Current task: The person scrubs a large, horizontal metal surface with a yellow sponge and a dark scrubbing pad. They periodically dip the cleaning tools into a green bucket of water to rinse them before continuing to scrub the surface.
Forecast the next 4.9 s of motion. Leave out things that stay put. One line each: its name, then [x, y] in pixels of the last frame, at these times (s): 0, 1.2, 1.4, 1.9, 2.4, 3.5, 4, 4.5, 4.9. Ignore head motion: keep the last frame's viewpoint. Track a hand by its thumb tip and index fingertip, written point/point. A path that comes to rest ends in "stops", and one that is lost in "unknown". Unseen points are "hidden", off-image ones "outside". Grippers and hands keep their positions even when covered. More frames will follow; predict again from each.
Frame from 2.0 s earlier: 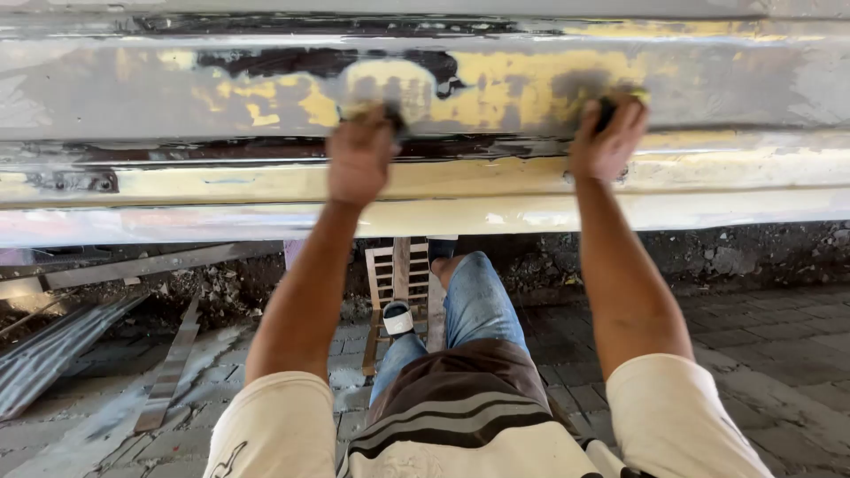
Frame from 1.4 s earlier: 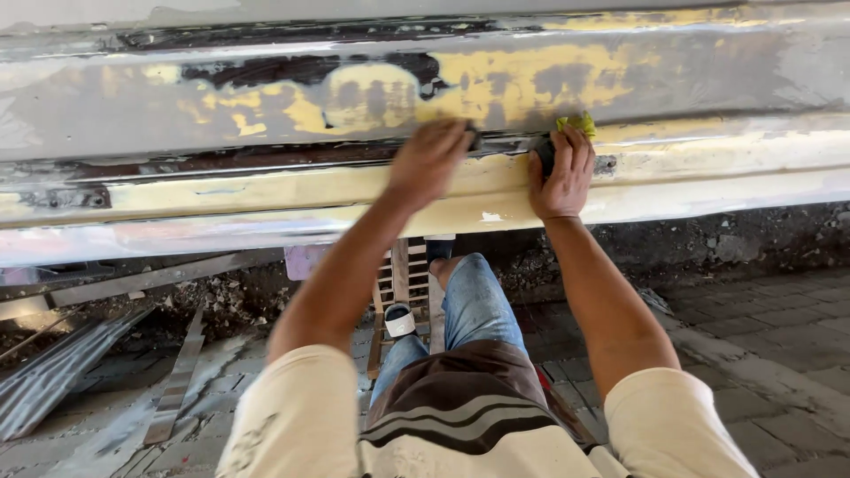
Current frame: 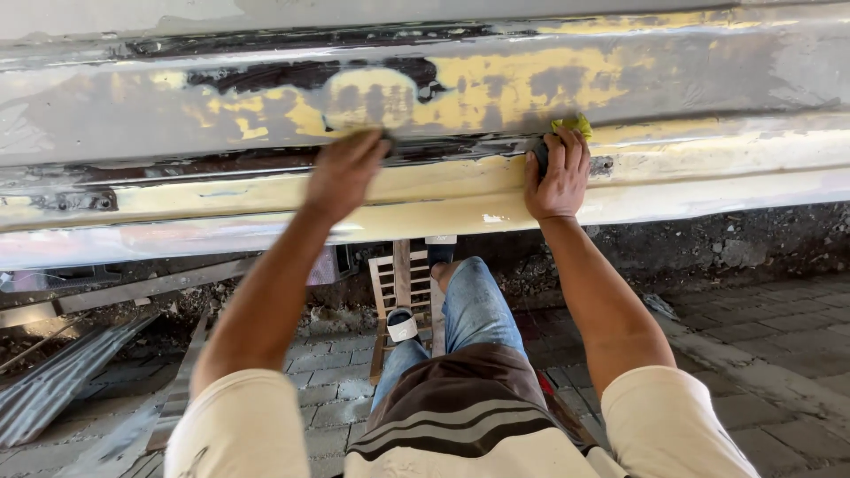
dark scrubbing pad: [381, 142] [456, 107] [373, 118] [394, 111] [411, 111] [355, 113] [450, 109] [480, 115] [296, 121]
left hand: [376, 160]/[383, 144] [452, 131]/[465, 115] [371, 144]/[384, 131] [394, 133]/[406, 130] [414, 137]/[425, 133] [360, 141]/[366, 131] [444, 137]/[460, 131] [478, 141]/[484, 138] [306, 140]/[309, 141]

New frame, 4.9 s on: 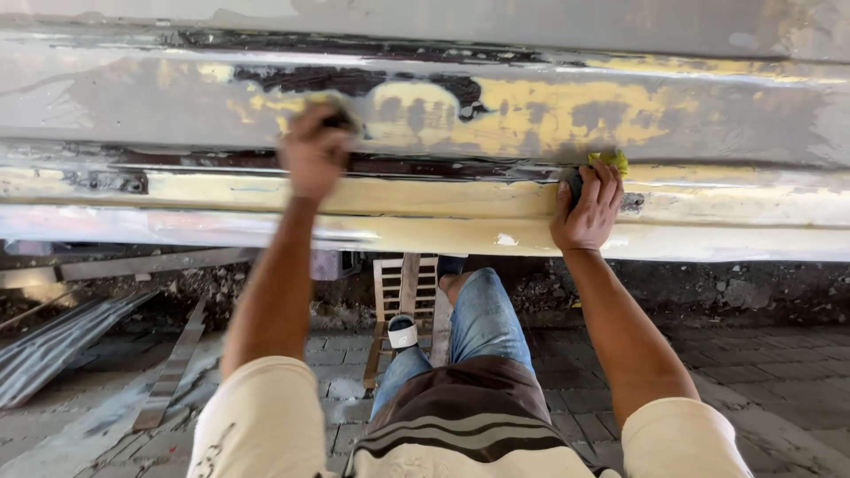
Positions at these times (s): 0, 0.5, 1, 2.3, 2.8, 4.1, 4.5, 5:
dark scrubbing pad: [339, 121] [321, 166] [363, 156] [416, 166] [407, 156] [292, 166] [288, 169] [368, 149]
yellow sponge: [607, 163] [608, 158] [607, 158] [621, 165] [620, 167] [595, 163] [315, 139] [566, 116]
left hand: [346, 139]/[349, 141] [339, 181]/[342, 180] [371, 169]/[371, 149] [417, 185]/[424, 175] [407, 179]/[417, 169] [302, 185]/[296, 170] [302, 184]/[291, 172] [380, 164]/[369, 148]
right hand: [566, 179]/[585, 164] [566, 179]/[583, 164] [566, 180]/[585, 164] [574, 186]/[599, 159] [588, 183]/[616, 158] [580, 155]/[597, 148] [318, 168]/[319, 155] [554, 106]/[574, 100]

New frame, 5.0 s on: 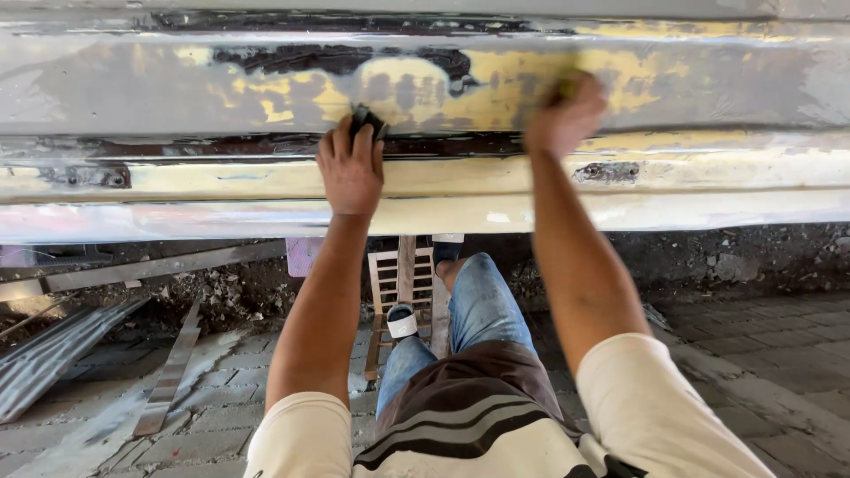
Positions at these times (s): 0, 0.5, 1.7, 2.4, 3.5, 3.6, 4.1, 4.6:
dark scrubbing pad: [367, 125] [404, 81] [417, 95] outside [475, 71] [465, 80] hidden hidden
yellow sponge: [567, 85] [437, 66] [436, 71] outside [561, 235] [569, 230] hidden hidden
green bucket: hidden outside outside outside [489, 55] [490, 45] [481, 31] [481, 31]
left hand: [380, 141]/[368, 125] [415, 91]/[397, 73] [423, 119]/[418, 102] outside [472, 93]/[458, 67] [451, 85]/[450, 78] [427, 71]/[423, 88] [428, 89]/[428, 95]
right hand: [555, 76]/[575, 68] [432, 66]/[439, 62] [444, 123]/[438, 80] outside [540, 203]/[545, 175] [541, 194]/[546, 166] [448, 58]/[444, 26] [449, 91]/[446, 91]

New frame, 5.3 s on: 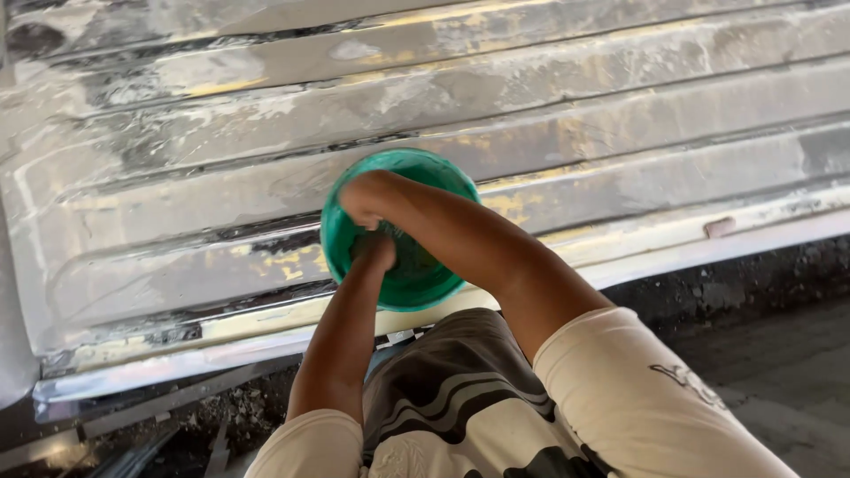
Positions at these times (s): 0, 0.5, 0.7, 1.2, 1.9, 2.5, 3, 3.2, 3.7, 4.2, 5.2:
dark scrubbing pad: hidden hidden hidden hidden [375, 220] [372, 226] [380, 214] [389, 215] [391, 218] [397, 212] [402, 199]
yellow sponge: hidden hidden hidden hidden hidden [404, 229] [412, 225] [419, 226] [418, 237] [422, 244] [417, 230]
left hand: [385, 254]/[383, 251] [390, 255]/[388, 247] [391, 242]/[388, 236] [399, 232]/[378, 222] [388, 214]/[379, 218] [373, 217]/[373, 218] [384, 217]/[376, 217] [386, 221]/[378, 207] [380, 219]/[359, 201] [378, 212]/[372, 203] [394, 205]/[384, 191]
right hand: [400, 228]/[396, 224] [415, 234]/[408, 227] [418, 237]/[415, 226] [418, 238]/[415, 235] [420, 224]/[417, 213] [399, 225]/[404, 213] [418, 211]/[419, 198] [417, 217]/[408, 191] [419, 206]/[404, 210] [413, 211]/[401, 207] [421, 201]/[422, 198]

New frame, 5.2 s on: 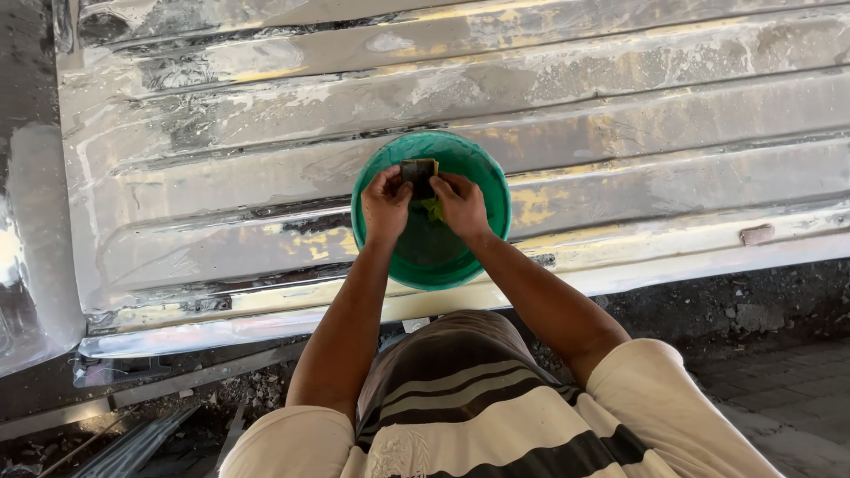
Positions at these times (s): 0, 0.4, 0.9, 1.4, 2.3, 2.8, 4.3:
dark scrubbing pad: [417, 178] [429, 183] [432, 182] [426, 188] [433, 169] [425, 186] [414, 177]
yellow sponge: [430, 208] [430, 212] [431, 216] [410, 231] [410, 190] [407, 168] hidden
left hand: [409, 184]/[400, 169] [430, 193]/[426, 175] [445, 230]/[434, 210] [419, 251]/[427, 231] [414, 202]/[407, 184] [415, 165]/[405, 158] [406, 184]/[392, 172]
right hand: [435, 179]/[437, 178] [429, 182]/[421, 183] [430, 175]/[418, 180] [444, 205]/[432, 196] [432, 174]/[425, 165] [434, 167]/[406, 173] [428, 176]/[428, 164]

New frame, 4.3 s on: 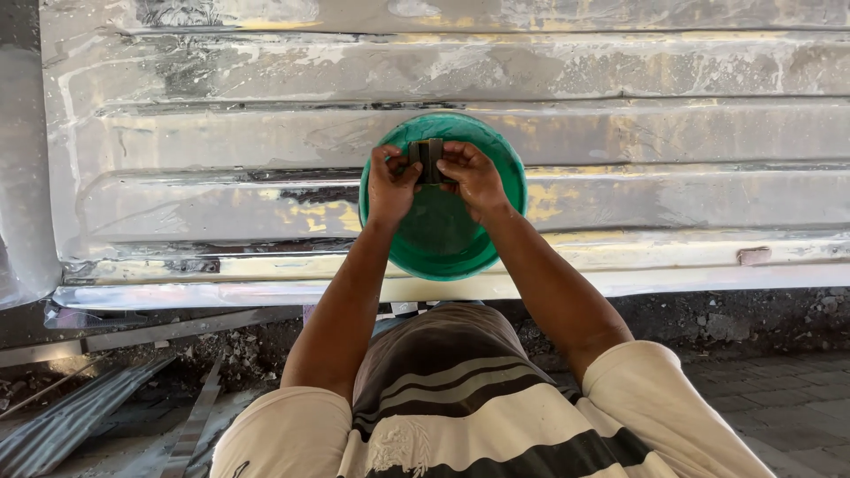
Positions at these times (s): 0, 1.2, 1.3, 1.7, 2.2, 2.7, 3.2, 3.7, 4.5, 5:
dark scrubbing pad: [428, 161] [422, 166] [419, 168] [419, 163] [411, 162] [410, 163] [400, 156] [423, 167] [419, 191] [409, 65]
yellow sponge: hidden hidden [450, 162] [447, 161] [443, 159] [451, 151] [460, 139] [447, 160] [497, 168] [497, 56]
green bucket: [442, 195] [442, 195] [442, 195] [442, 195] [442, 195] [442, 195] [442, 195] [442, 195] [449, 189] [443, 78]
left hand: [418, 167]/[404, 152] [427, 190]/[414, 179] [426, 191]/[415, 181] [426, 184]/[412, 174] [424, 178]/[408, 168] [421, 178]/[406, 168] [415, 172]/[397, 164] [436, 178]/[419, 172] [423, 207]/[409, 189] [419, 79]/[401, 63]
right hand: [442, 162]/[444, 149] [446, 191]/[428, 164] [434, 199]/[416, 174] [429, 209]/[419, 192] [458, 171]/[450, 147] [460, 194]/[448, 188] [478, 105]/[449, 116] [441, 171]/[445, 154] [501, 174]/[504, 156] [504, 63]/[509, 42]

